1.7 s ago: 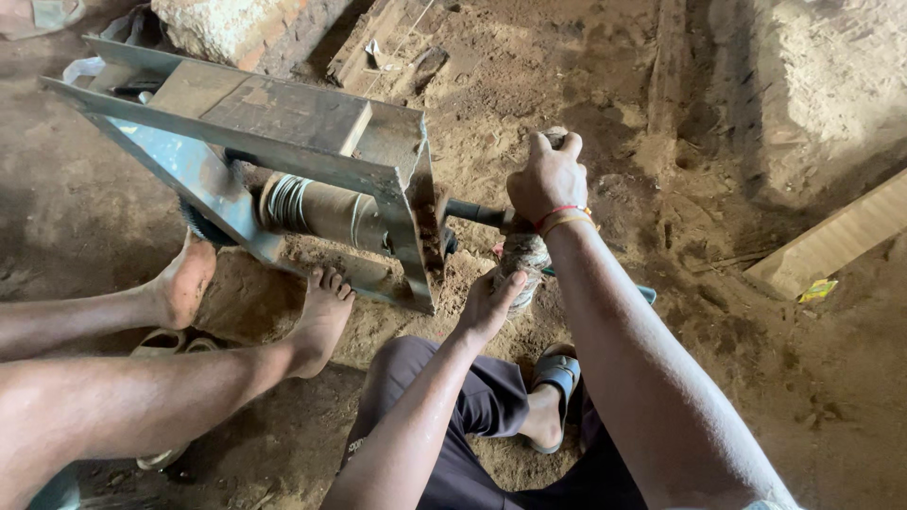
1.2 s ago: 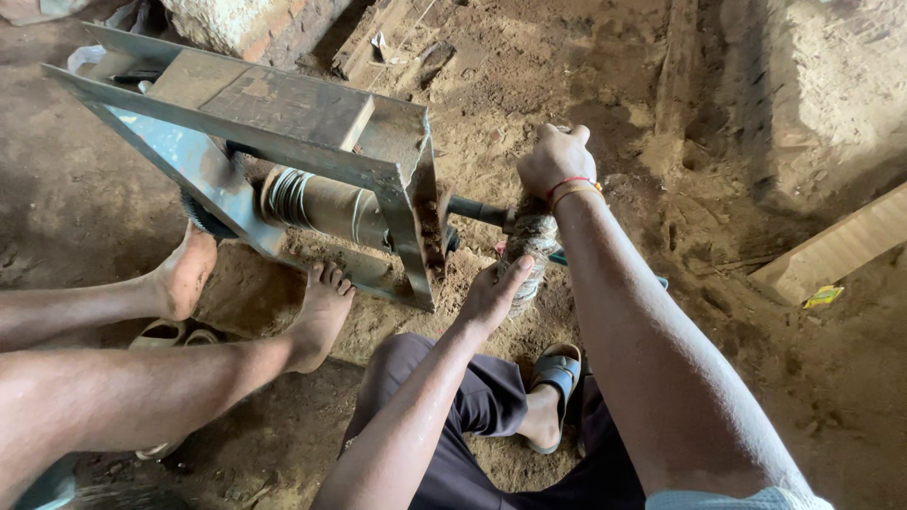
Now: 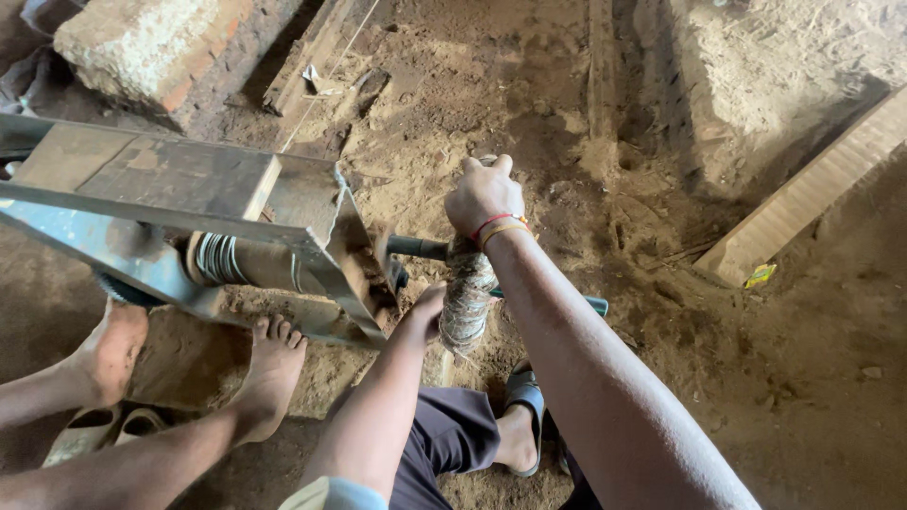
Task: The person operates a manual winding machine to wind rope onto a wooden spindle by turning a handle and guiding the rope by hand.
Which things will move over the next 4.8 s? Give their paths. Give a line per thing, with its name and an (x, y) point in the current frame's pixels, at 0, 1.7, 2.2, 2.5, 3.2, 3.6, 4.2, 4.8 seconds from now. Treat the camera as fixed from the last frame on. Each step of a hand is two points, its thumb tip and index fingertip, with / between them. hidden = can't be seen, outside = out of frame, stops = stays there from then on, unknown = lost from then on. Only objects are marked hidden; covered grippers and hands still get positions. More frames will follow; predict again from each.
left hand: (303, 354)/(312, 329) (270, 366)/(285, 337) (413, 308)/(415, 287) (485, 292)/(495, 280) (477, 294)/(483, 290) (467, 300)/(473, 301) (455, 303)/(462, 308) (443, 273)/(456, 283)
right hand: (462, 193)/(465, 170) (462, 178)/(471, 168) (464, 174)/(476, 172) (482, 184)/(483, 184) (466, 163)/(494, 153) (506, 203)/(533, 213) (509, 189)/(539, 206) (510, 187)/(537, 201)

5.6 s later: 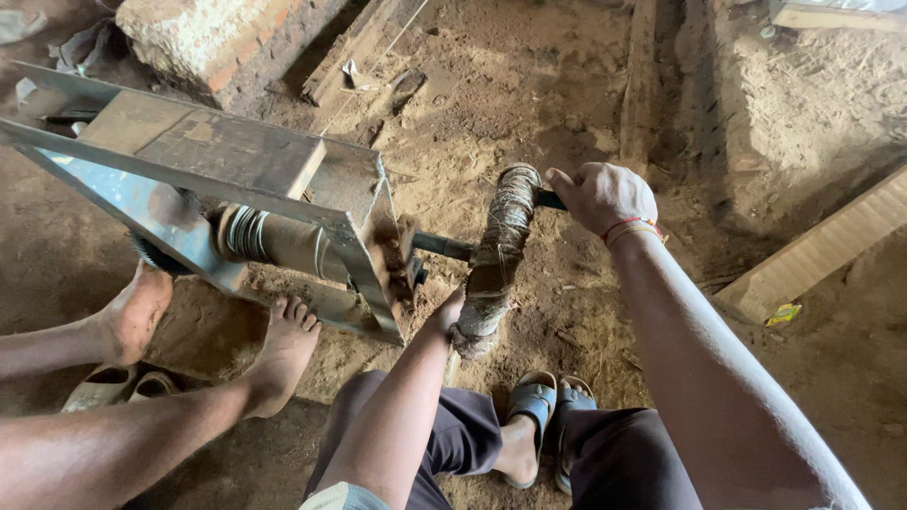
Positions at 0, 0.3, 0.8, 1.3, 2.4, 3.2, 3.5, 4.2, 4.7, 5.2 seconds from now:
left hand: (487, 275)/(508, 281) (484, 274)/(501, 278) (470, 265)/(470, 275) (483, 269)/(497, 270) (490, 288)/(506, 289) (490, 282)/(506, 281) (489, 282)/(506, 282) (457, 305)/(473, 298) (514, 285)/(467, 220) (516, 230)/(521, 160)
right hand: (548, 175)/(574, 193) (549, 172)/(576, 191) (547, 171)/(574, 191) (561, 163)/(581, 180) (553, 155)/(576, 174) (553, 197)/(570, 183) (553, 197)/(568, 183) (553, 199)/(569, 186) (551, 202)/(564, 189) (547, 201)/(561, 186)

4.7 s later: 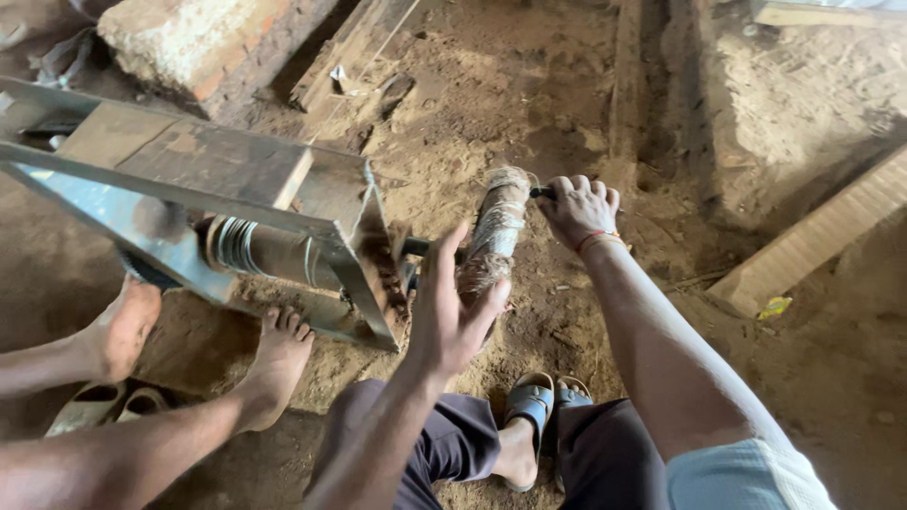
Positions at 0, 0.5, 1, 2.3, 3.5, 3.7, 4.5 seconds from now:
rope-wrapped crank handle: (495, 241) (492, 260) (498, 263) (509, 255) (505, 256) (500, 263) (495, 267)
left hand: (504, 285)/(457, 223) (506, 230)/(508, 161) (524, 212)/(506, 156) (520, 206)/(516, 199) (529, 182)/(517, 168) (516, 228)/(512, 179) (524, 221)/(490, 178)
right hand: (540, 202)/(552, 189) (536, 201)/(549, 185) (536, 211)/(548, 185) (477, 353)/(463, 312) (475, 353)/(454, 320) (469, 349)/(453, 316) (472, 345)/(461, 317)

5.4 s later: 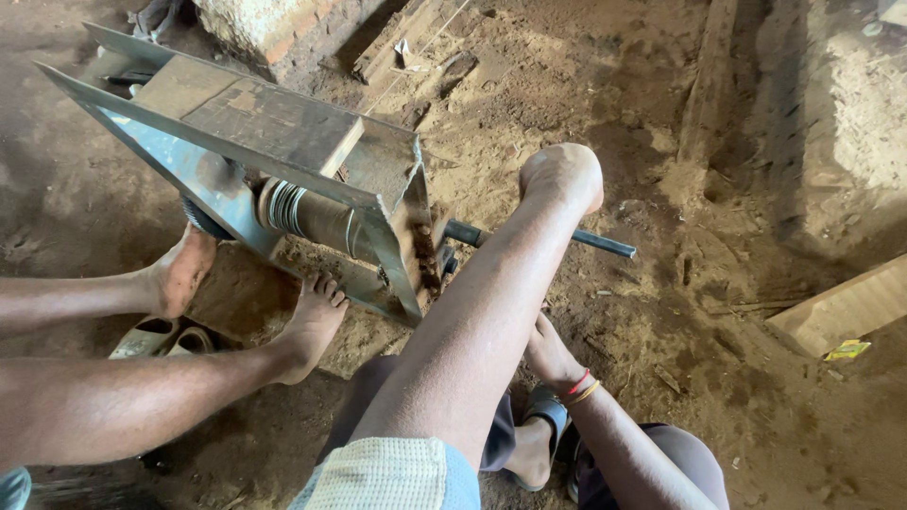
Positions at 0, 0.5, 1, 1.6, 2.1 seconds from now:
right hand: (513, 316)/(503, 304) (497, 336)/(493, 311) (496, 333)/(493, 310) (499, 333)/(496, 315) (539, 321)/(520, 287)

